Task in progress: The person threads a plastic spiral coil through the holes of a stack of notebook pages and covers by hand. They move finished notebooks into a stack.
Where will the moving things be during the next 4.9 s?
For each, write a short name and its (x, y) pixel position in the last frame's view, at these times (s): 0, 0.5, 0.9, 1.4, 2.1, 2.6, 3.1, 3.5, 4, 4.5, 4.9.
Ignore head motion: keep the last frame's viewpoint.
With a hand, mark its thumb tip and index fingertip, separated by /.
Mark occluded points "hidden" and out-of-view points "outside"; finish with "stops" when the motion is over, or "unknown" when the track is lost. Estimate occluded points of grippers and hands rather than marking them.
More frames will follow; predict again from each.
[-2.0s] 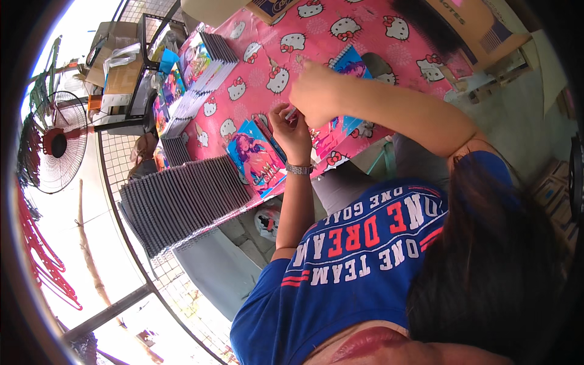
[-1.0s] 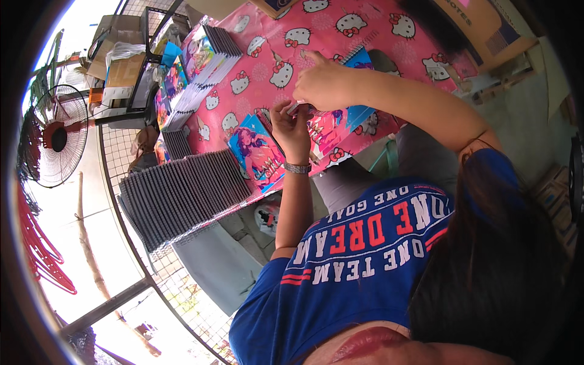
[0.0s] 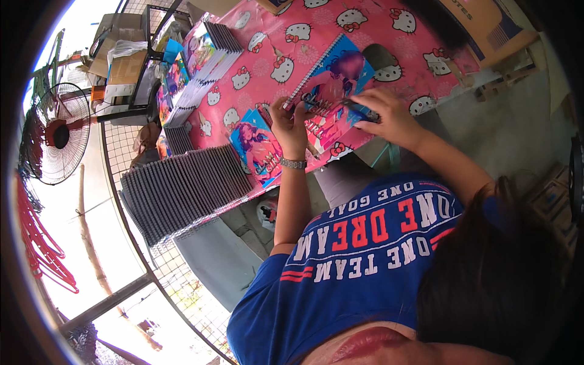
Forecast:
blue and pink Glam Girl notebook: (330, 82) (330, 82) (327, 92) (338, 82) (272, 148) (268, 141) stops
blue and pink Glam Girl notebook: (328, 130) (328, 130) (328, 130) (328, 130) (328, 130) (336, 100) (330, 99) (335, 97) (336, 98) (326, 110) (318, 118)
blue-handled pliers: (360, 110) (313, 121) (313, 125) (316, 123) (413, 97) stops
black spiral coil: hidden hidden hidden hidden hidden hidden (354, 91) (382, 88) (376, 96) (366, 108) (360, 124)
left hand: (294, 104)/(292, 103) (294, 107)/(291, 111) (297, 112)/(294, 111) (302, 118)/(300, 111) (267, 112)/(262, 106) (315, 89)/(310, 78) (334, 97)/(332, 86) (337, 102)/(339, 92) (343, 104)/(342, 93) (352, 113)/(350, 103) (340, 128)/(329, 116)
right hand: (363, 124)/(357, 98) (326, 136)/(314, 109) (326, 138)/(315, 112) (325, 135)/(315, 111) (405, 59)/(405, 47) (420, 18)/(419, 10) (358, 115)/(354, 83) (373, 85)/(363, 77) (373, 96)/(366, 90) (365, 111)/(356, 99) (386, 80)/(380, 64)

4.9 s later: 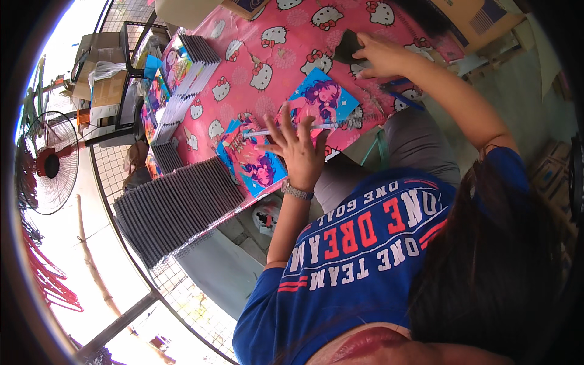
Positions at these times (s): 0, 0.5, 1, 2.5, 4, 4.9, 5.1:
blue and pink Glam Girl notebook: (294, 131) (298, 116) (301, 114) (312, 110) (321, 120) (301, 104) (290, 85)
dark gray rubber pad: (349, 49) (336, 102) (341, 105) (322, 102) (294, 103) (343, 41) (333, 35)
black spiral coil: (345, 124) (345, 118) (342, 117) (340, 111) (327, 119) (297, 92) (280, 80)
left hand: (324, 130)/(312, 119) (325, 124)/(316, 112) (324, 122)/(313, 106) (317, 114)/(304, 102) (296, 120)/(284, 108) (275, 115)/(263, 111) (269, 115)/(262, 115)
right hand: (368, 76)/(362, 59) (355, 108)/(327, 101) (365, 106)/(329, 106) (344, 106)/(313, 100) (312, 99)/(294, 101) (351, 51)/(344, 27) (396, 106)/(393, 80)

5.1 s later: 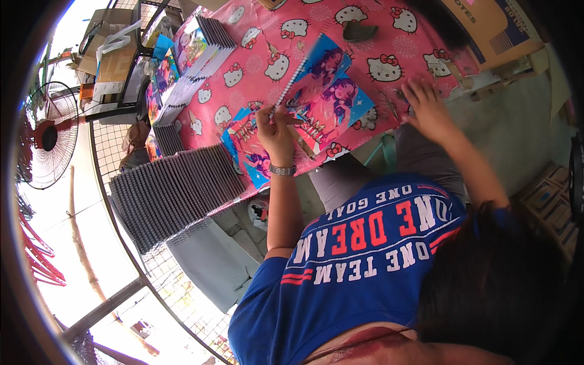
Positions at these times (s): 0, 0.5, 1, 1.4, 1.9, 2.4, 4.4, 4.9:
blue and pink Glam Girl notebook: (312, 78) (303, 73) (295, 71) (291, 71) (285, 77) (252, 144) stops
blue and pink Glam Girl notebook: (330, 111) (330, 111) (330, 111) (330, 111) (330, 111) (330, 111) (321, 87) (325, 89)
blue-handled pliers: (406, 99) (301, 115) (285, 115) (288, 113) (305, 132) (409, 78) hidden hidden
black spiral coil: (297, 73) (282, 66) (275, 66) (269, 70) (271, 74) hidden hidden hidden
black spiral coil: hidden hidden hidden hidden hidden hidden (384, 78) (377, 89)
left hand: (281, 108)/(274, 107) (274, 104)/(266, 107) (268, 105)/(266, 105) (269, 107)/(269, 103) (266, 116)/(263, 109) (246, 169)/(233, 170) (345, 94)/(342, 85) (348, 92)/(343, 83)
right hand: (407, 112)/(406, 87) (314, 131)/(305, 105) (294, 124)/(284, 101) (294, 123)/(284, 100) (284, 126)/(282, 121) (371, 89)/(371, 68) (367, 79)/(358, 75) (366, 87)/(356, 83)

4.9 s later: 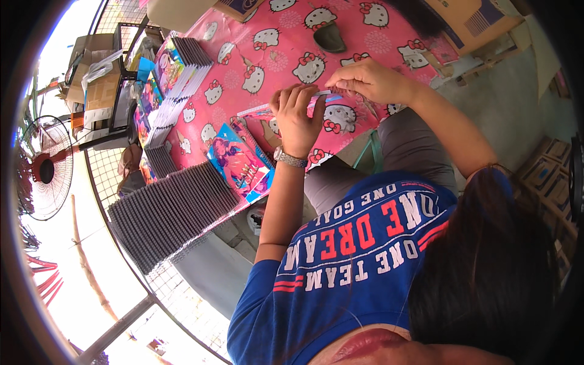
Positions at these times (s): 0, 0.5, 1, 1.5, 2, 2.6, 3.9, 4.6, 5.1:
blue and pink Glam Girl notebook: (287, 104) (290, 102) (286, 105) (295, 114) (296, 120) (291, 113) (289, 138) (285, 131) (290, 142)
dark gray rubber pad: (328, 37) (328, 37) (316, 48) (337, 92) (328, 99) (319, 95) (334, 91) (325, 65) (325, 65)
black spiral coil: (350, 91) (347, 91) (348, 100) (354, 110) (341, 115) (341, 109) (339, 121) (317, 108) (327, 122)
left hand: (323, 97)/(317, 89) (327, 97)/(323, 86) (323, 112)/(318, 100) (321, 113)/(313, 103) (325, 113)/(311, 98) (320, 108)/(305, 95) (323, 127)/(321, 114) (316, 115)/(305, 107) (313, 126)/(302, 118)
right hand: (339, 90)/(329, 88) (339, 87)/(328, 75) (317, 59)/(321, 41) (345, 92)/(322, 95) (345, 99)/(321, 97) (337, 89)/(311, 90) (342, 99)/(330, 84) (322, 113)/(325, 97) (321, 122)/(322, 109)

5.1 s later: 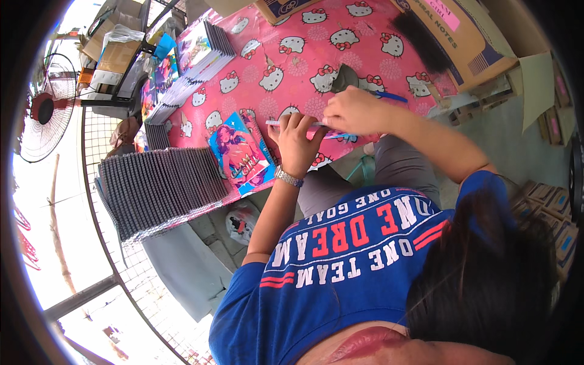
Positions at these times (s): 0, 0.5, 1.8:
dark gray rubber pad: (345, 78) (337, 116) (295, 112)
black spiral coil: (336, 128) (338, 130) (323, 132)
left hand: (322, 130)/(313, 120) (313, 135)/(306, 125) (295, 137)/(286, 125)
right hand: (331, 126)/(333, 116) (350, 121)/(324, 118) (312, 124)/(291, 119)

